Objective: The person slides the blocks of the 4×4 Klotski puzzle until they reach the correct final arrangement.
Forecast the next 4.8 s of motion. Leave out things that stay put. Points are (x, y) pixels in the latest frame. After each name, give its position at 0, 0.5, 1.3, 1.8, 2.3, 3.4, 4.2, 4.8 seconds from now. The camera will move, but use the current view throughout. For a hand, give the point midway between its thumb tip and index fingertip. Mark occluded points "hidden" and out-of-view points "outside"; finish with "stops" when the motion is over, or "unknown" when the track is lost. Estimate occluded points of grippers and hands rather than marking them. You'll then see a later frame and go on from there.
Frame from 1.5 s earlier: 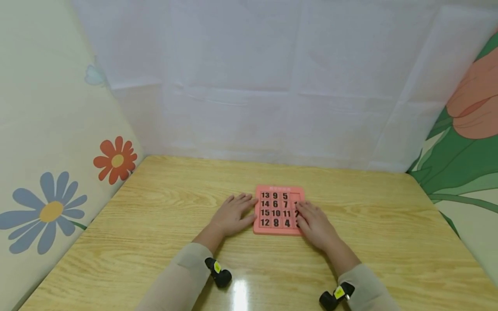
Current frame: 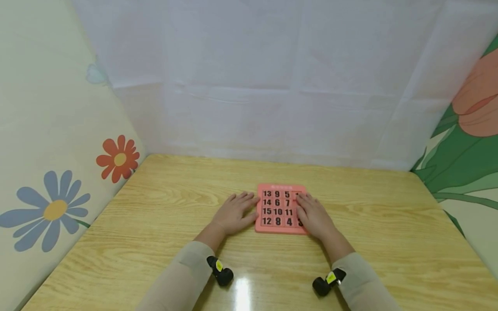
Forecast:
right hand: (280, 199) (280, 198) (286, 211) unknown

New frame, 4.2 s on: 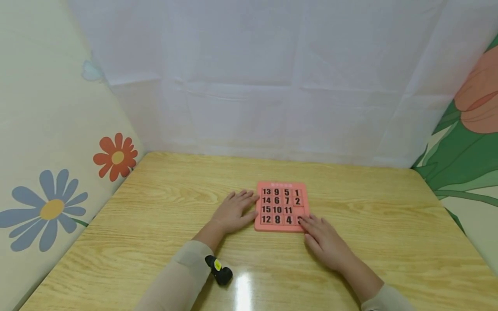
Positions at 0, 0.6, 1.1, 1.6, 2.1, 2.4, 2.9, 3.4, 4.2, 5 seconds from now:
pink number 3 tile: (300, 220) (300, 218) (299, 214) (298, 211) stops
pink number 4 tile: (289, 220) (289, 220) (289, 220) (289, 220) (289, 220) (289, 220) (292, 219) (299, 219) stops

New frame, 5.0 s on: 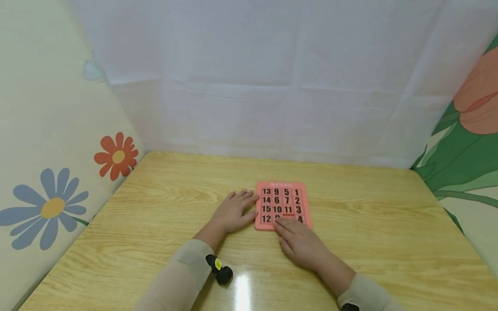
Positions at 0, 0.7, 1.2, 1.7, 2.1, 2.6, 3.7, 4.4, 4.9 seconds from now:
pink number 8 tile: (277, 219) (281, 219) (288, 219) stops
pink number 12 tile: (266, 219) (266, 219) (266, 219) (266, 219) (266, 219) (267, 220) (276, 219) (278, 219) hidden
right hand: (261, 229) (264, 229) (270, 229) (271, 229) (263, 229) (251, 226) (259, 226) (261, 226) (254, 218)

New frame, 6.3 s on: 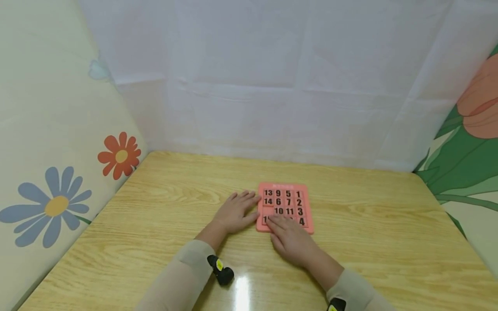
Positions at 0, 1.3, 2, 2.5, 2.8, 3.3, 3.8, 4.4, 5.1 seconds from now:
right hand: (252, 226) (253, 207) (252, 210) (252, 214) (252, 216) (254, 215) (255, 202) (252, 199) (252, 204)

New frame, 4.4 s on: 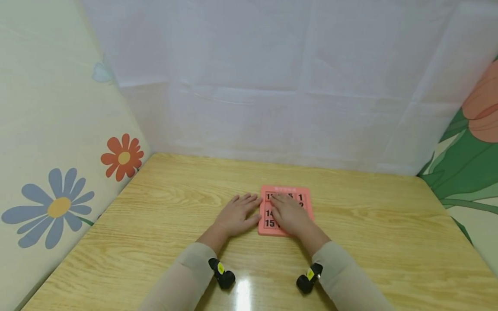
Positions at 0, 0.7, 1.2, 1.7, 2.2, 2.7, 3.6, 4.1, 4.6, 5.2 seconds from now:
right hand: (254, 201) (254, 207) (254, 209) (258, 206) (261, 202) (257, 202) (252, 202) (267, 201) unknown

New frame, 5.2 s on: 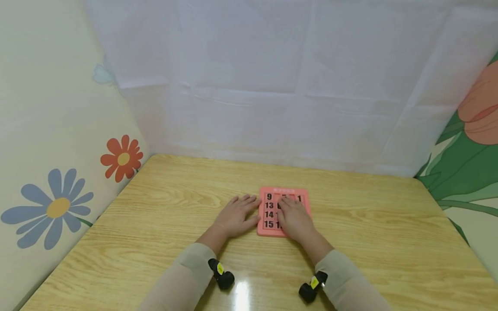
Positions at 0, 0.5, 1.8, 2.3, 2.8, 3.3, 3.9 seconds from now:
pink number 1 tile: (300, 199) (300, 199) (299, 198) (297, 199) (292, 198) stops
right hand: (262, 204) (257, 203) (278, 200) (275, 201) (271, 200) (268, 201) (274, 202)

